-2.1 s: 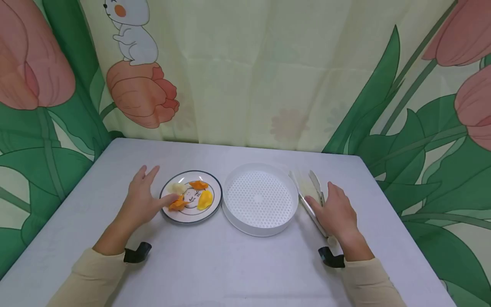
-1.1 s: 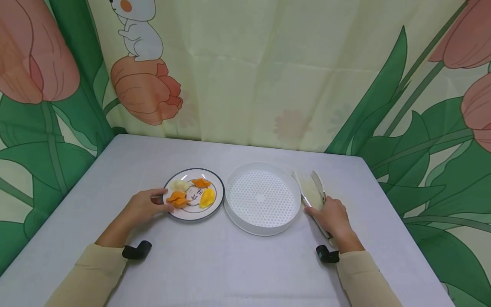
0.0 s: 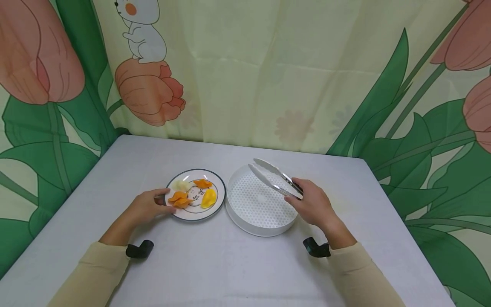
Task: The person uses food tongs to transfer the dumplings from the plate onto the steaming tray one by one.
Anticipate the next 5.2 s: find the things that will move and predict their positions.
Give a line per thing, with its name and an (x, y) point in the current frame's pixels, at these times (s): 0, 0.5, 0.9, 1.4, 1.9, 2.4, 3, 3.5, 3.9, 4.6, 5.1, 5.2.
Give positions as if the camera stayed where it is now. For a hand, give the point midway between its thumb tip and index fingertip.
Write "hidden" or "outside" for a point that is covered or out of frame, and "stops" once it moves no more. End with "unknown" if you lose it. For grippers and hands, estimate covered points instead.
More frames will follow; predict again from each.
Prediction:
metal food tongs: (279, 182) (249, 186) (233, 185) (222, 185) (223, 184) (235, 176) (282, 178) (295, 184) (297, 185) (262, 189) (239, 199) (236, 201)
orange dumpling: (203, 183) (203, 183) (203, 183) (203, 183) (202, 181) (207, 170) (254, 169) (271, 174) (273, 177) (264, 181) stops
right hand: (292, 188) (263, 192) (247, 190) (236, 189) (235, 188) (247, 183) (294, 186) (309, 192) (311, 192) (277, 196) (253, 204) (251, 205)

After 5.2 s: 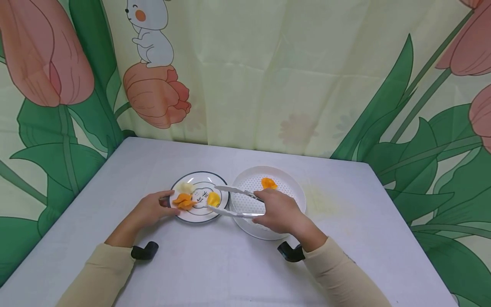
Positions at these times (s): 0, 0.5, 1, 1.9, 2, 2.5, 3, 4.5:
metal food tongs: (240, 203) (232, 204) (227, 204) (253, 187) (259, 187) (275, 187) (276, 188) (213, 205)
yellow dumpling: (214, 200) (214, 200) (207, 200) (227, 175) (234, 174) (253, 176) (257, 179) (256, 181)
right hand: (255, 207) (247, 208) (241, 208) (265, 194) (271, 194) (287, 195) (287, 196) (229, 208)

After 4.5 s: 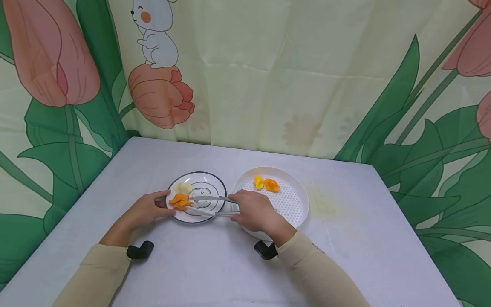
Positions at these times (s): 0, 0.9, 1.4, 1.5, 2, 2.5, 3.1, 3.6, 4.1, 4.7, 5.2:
metal food tongs: (216, 206) (241, 197) (270, 191) (274, 191) (282, 192) (279, 195) (253, 190) (220, 196) (208, 199) (206, 198) (221, 194)
orange dumpling: (182, 205) (201, 189) (233, 179) (237, 179) (248, 180) (246, 186) (250, 186) stops
orange dumpling: (179, 198) (179, 198) (179, 198) (179, 198) (179, 198) (179, 198) (179, 198) (179, 198) (179, 198) (181, 197) (192, 189)
right hand: (231, 209) (256, 203) (284, 199) (287, 199) (296, 200) (293, 202) (268, 196) (238, 199) (223, 200) (221, 200) (235, 200)

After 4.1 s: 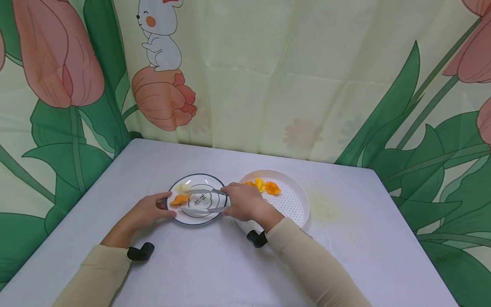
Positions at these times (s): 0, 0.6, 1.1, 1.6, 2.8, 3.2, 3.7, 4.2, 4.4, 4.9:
metal food tongs: (209, 200) (207, 200) (222, 196) (251, 191) (270, 198) (272, 194) (252, 189) (225, 193) (220, 193) (211, 194)
orange dumpling: (180, 200) (182, 199) (193, 190) (222, 184) (242, 194) stops
right hand: (224, 202) (222, 201) (236, 201) (267, 198) (286, 206) (285, 201) (265, 195) (239, 198) (234, 196) (225, 198)

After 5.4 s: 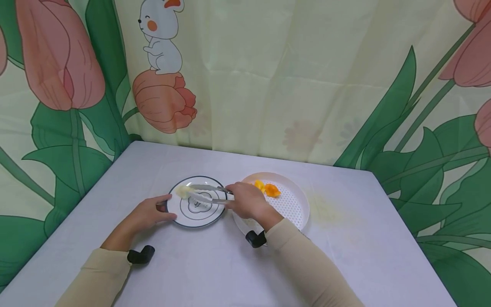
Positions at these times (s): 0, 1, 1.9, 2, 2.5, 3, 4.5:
metal food tongs: (213, 194) (235, 191) (289, 196) (293, 197) (304, 197) (311, 198) (296, 198)
white dumpling: (184, 192) (204, 184) (258, 183) (262, 183) (276, 182) (283, 184) (277, 182)
right hand: (227, 198) (252, 199) (305, 206) (309, 207) (321, 207) (326, 209) (310, 208)

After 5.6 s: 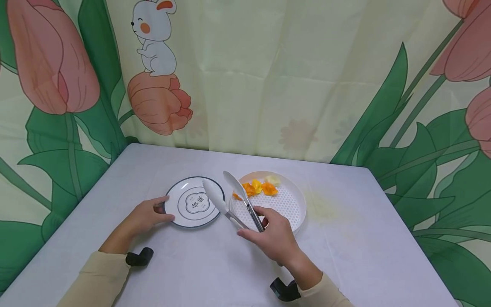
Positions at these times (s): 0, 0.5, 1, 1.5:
metal food tongs: (236, 207) (216, 210) (207, 222) (208, 226)
right hand: (247, 220) (226, 225) (216, 235) (217, 240)

